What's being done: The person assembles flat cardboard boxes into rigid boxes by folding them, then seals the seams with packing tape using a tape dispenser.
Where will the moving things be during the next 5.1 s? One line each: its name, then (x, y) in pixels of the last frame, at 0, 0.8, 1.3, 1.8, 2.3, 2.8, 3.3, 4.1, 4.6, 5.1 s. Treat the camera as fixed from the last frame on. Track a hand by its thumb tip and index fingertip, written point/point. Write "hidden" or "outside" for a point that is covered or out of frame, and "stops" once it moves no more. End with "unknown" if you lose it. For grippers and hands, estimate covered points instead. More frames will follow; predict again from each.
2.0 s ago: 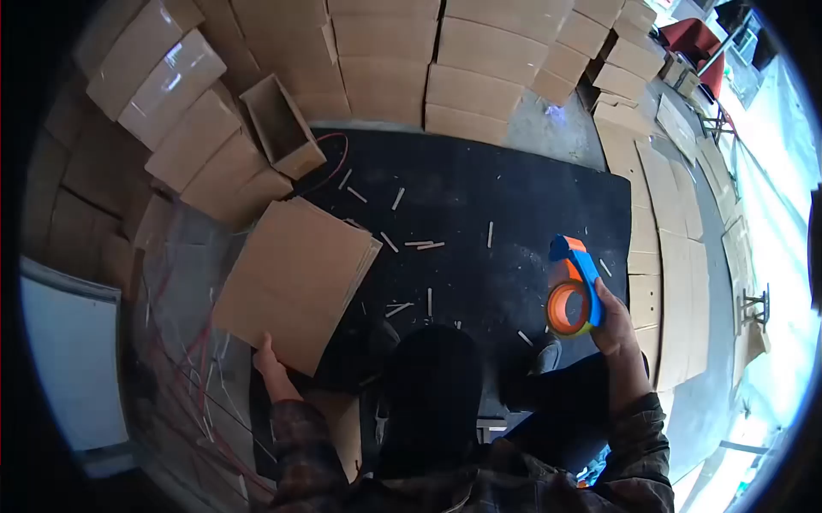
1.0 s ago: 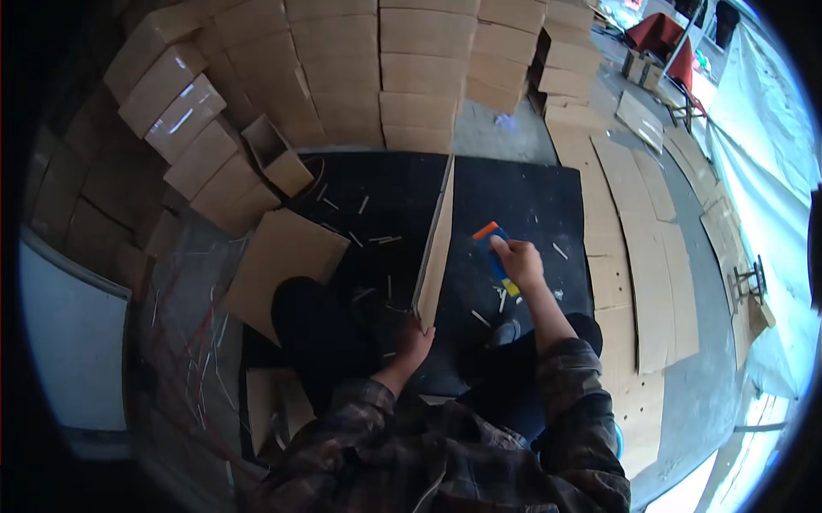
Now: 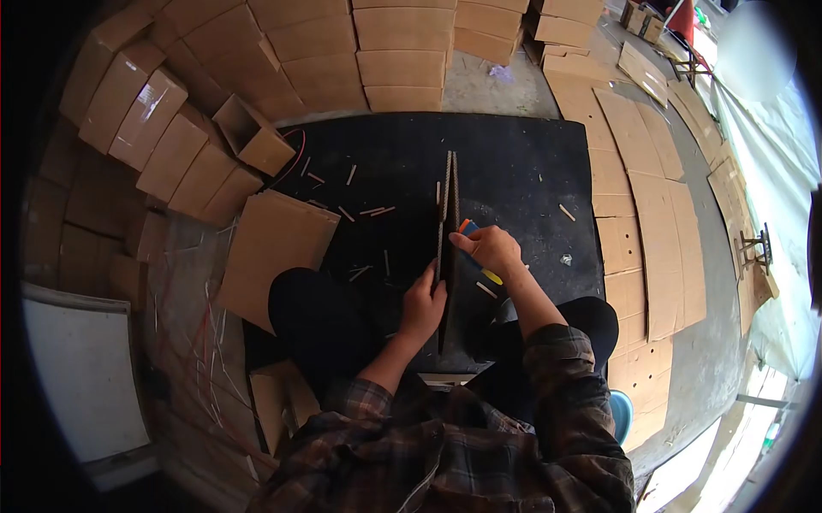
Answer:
blue and orange tape dispenser: (477, 246) (491, 277) (482, 272) (487, 272) (484, 274) (486, 278) (488, 284) (475, 245) (474, 243) (480, 248)
brown cardboard box: (447, 244) (421, 276) (418, 263) (419, 259) (418, 262) (415, 270) (420, 271) stops
left hand: (446, 283)/(434, 257) (378, 256)/(373, 246) (381, 244)/(367, 224) (439, 320)/(432, 319) (438, 285)/(434, 261) (435, 273)/(424, 242) (443, 242)/(451, 247) (400, 266)/(385, 241) (431, 271)/(415, 244) (452, 283)/(421, 250)
right hand: (451, 239)/(468, 248) (466, 289)/(476, 288) (456, 281)/(469, 285) (460, 278)/(472, 284) (456, 283)/(467, 288) (454, 287)/(467, 295) (451, 296)/(474, 302) (446, 256)/(461, 257) stops

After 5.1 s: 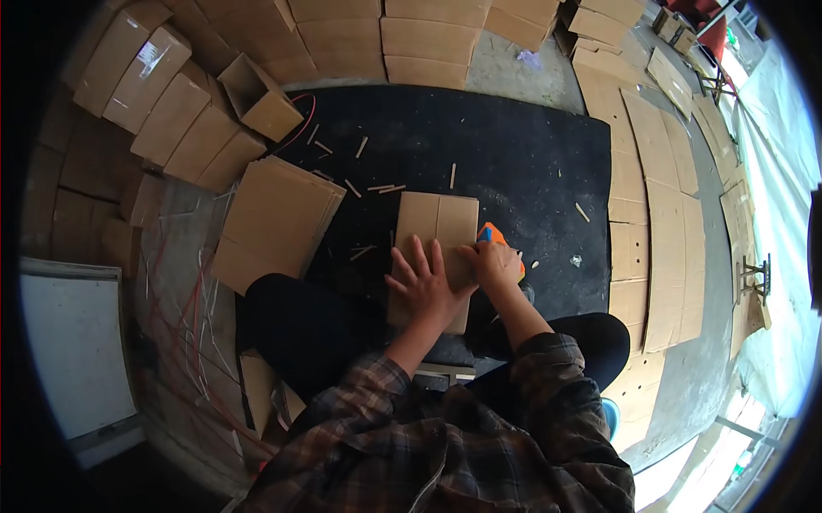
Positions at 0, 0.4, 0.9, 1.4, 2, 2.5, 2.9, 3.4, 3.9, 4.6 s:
blue and orange tape dispenser: (498, 245) (489, 236) (463, 205) (462, 180) (493, 193) (429, 200) (434, 219) (429, 219) (411, 221) (428, 221)
left hand: (465, 280)/(436, 242) (466, 288)/(429, 237) (463, 299)/(447, 248) (475, 306)/(462, 257) (463, 297)/(441, 247) (461, 297)/(430, 250) (420, 255)/(399, 234) (383, 199)/(402, 210) (384, 205)/(391, 207) (374, 208)/(375, 210)
right hand: (461, 251)/(475, 256) (473, 243)/(481, 248) (495, 202)/(484, 186) (469, 184)/(476, 148) (529, 183)/(506, 188) (440, 213)/(447, 178) (440, 235)/(450, 213) (441, 232)/(445, 217) (422, 228)/(431, 213) (439, 218)/(454, 212)

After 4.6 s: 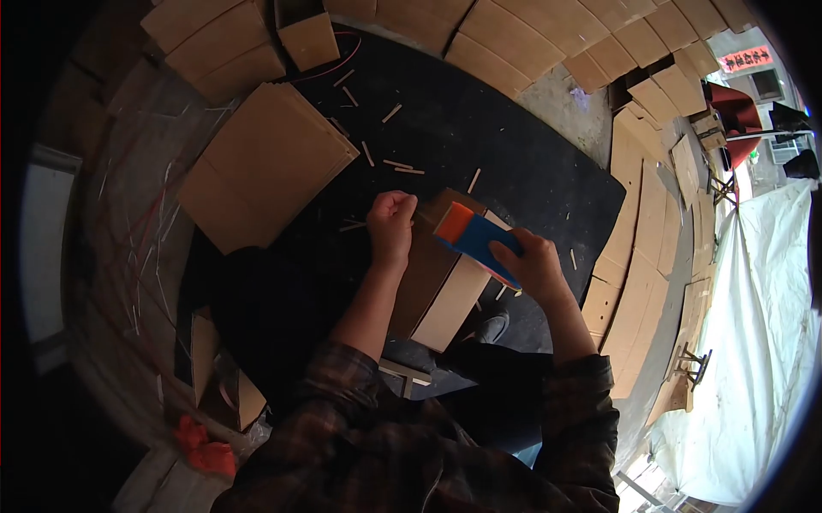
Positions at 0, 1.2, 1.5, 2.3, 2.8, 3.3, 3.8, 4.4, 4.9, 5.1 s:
blue and orange tape dispenser: (477, 240) (476, 241) (475, 240) (468, 238) (478, 246) (497, 257) (565, 306) (527, 281) (509, 269) (555, 286)
left hand: (413, 198)/(411, 199) (401, 186)/(399, 191) (404, 190)/(402, 195) (403, 197)/(402, 192) (441, 266)/(432, 247) (458, 322)/(464, 273) (459, 321)/(469, 277) (458, 323)/(469, 276) (461, 317)/(470, 277) (474, 280)/(469, 255)
right hand: (494, 244)/(504, 240) (489, 242)/(500, 246) (484, 242)/(500, 248) (474, 240)/(498, 249) (476, 240)/(501, 249) (493, 254)/(505, 251) (572, 310)/(574, 305) (520, 270)/(526, 265) (509, 270)/(522, 269) (564, 288)/(568, 285)

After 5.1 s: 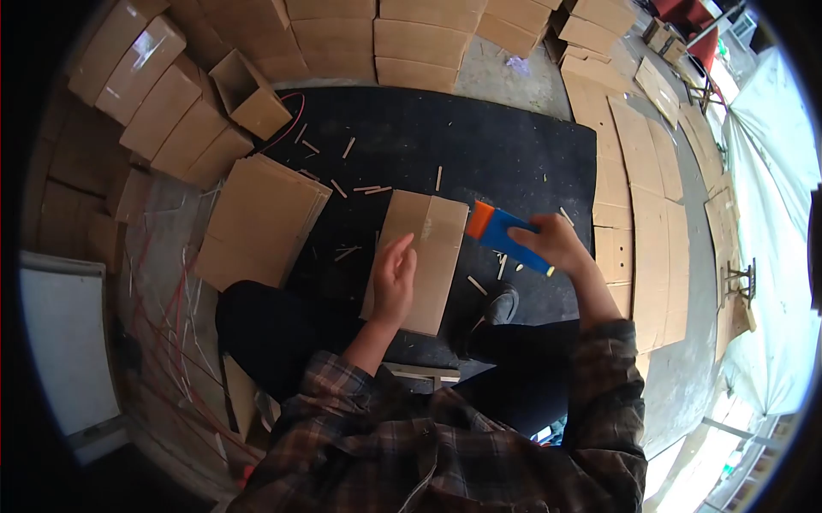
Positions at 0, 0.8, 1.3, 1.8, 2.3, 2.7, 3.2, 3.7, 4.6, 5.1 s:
blue and orange tape dispenser: (509, 236) (455, 290) (435, 296) (434, 295) (444, 298) (515, 311) (480, 298) (494, 294) (518, 258) (509, 245)
brown cardboard box: (417, 262) (417, 262) (417, 262) (417, 262) (420, 262) (418, 263) (418, 263) (414, 262) (436, 245) (436, 238)
left hand: (416, 252)/(412, 234) (351, 252)/(354, 256) (352, 258)/(353, 260) (362, 265)/(378, 265) (411, 315)/(379, 251) (410, 315)/(383, 251) (411, 307)/(374, 252) (399, 287)/(389, 269) (384, 200)/(372, 203) (412, 214)/(414, 205)
right hand: (512, 233)/(526, 232) (459, 287)/(471, 283) (430, 292)/(455, 291) (431, 290)/(457, 292) (440, 295)/(462, 291) (517, 310)/(533, 308) (464, 290)/(484, 289) (454, 287)/(460, 284) (510, 261)/(524, 258) (523, 242)/(526, 237)

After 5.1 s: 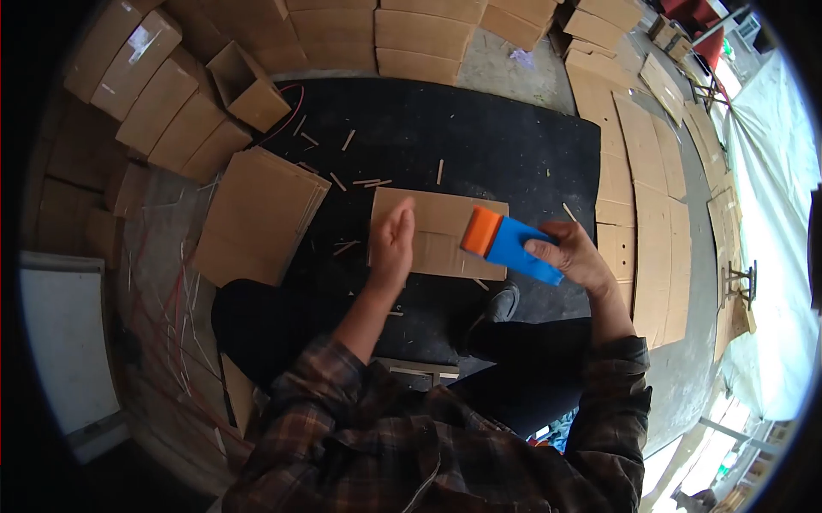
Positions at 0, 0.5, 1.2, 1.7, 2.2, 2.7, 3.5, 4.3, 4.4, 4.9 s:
blue and orange tape dispenser: (512, 245) (472, 253) (436, 227) (427, 226) (429, 227) (453, 229) (542, 239) (560, 249) (546, 247) (517, 247)
brown cardboard box: (439, 235) (439, 235) (439, 235) (435, 235) (431, 233) (437, 234) (452, 231) (460, 228) (459, 228) (451, 228)
left hand: (413, 211)/(414, 201) (414, 234)/(431, 236) (332, 208)/(335, 217) (373, 218)/(377, 219) (353, 223)/(377, 222) (418, 265)/(387, 208) (484, 273)/(462, 210) (510, 282)/(491, 220) unknown
right hand: (527, 243)/(530, 236) (481, 251)/(488, 244) (428, 219)/(453, 218) (416, 220)/(447, 221) (417, 219)/(449, 222) (437, 225)/(467, 221) (539, 235)/(555, 236) (558, 244)/(569, 246) (542, 244)/(555, 245) (505, 235)/(506, 230)

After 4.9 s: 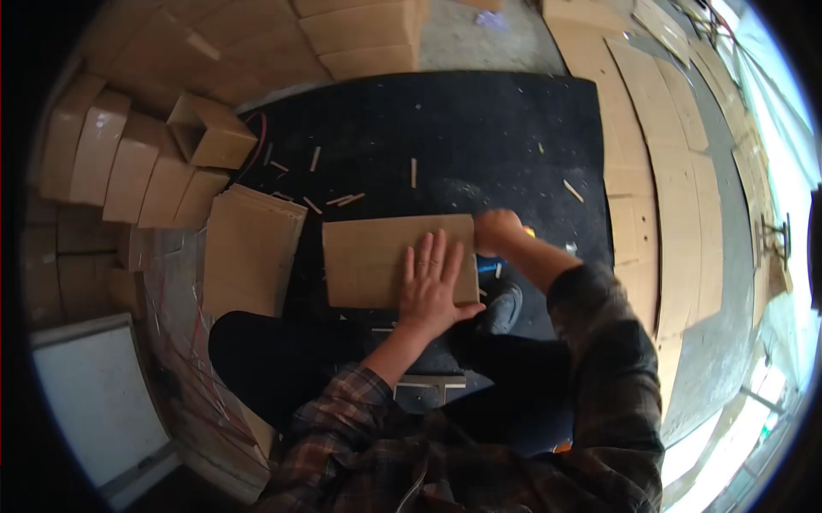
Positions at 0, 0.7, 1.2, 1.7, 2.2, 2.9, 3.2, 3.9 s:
blue and orange tape dispenser: (498, 256) (497, 274) (500, 264) (557, 240) (543, 215) (540, 153) (535, 157) (543, 196)
brown cardboard box: (399, 262) (401, 260) (401, 261) (456, 206) (449, 162) (484, 82) stops
left hand: (479, 306)/(455, 241) (460, 301)/(438, 244) (344, 263)/(338, 265) (408, 248)/(380, 197) (415, 213)/(386, 198) (441, 104)/(425, 104) (446, 114)/(420, 106) (315, 207)/(282, 184)
right hand: (481, 245)/(484, 237) (460, 265)/(505, 252) (464, 264)/(500, 255) (531, 245)/(560, 241) (514, 223)/(542, 213) (531, 125)/(547, 118) (531, 135)/(542, 116) (541, 168)/(551, 158)

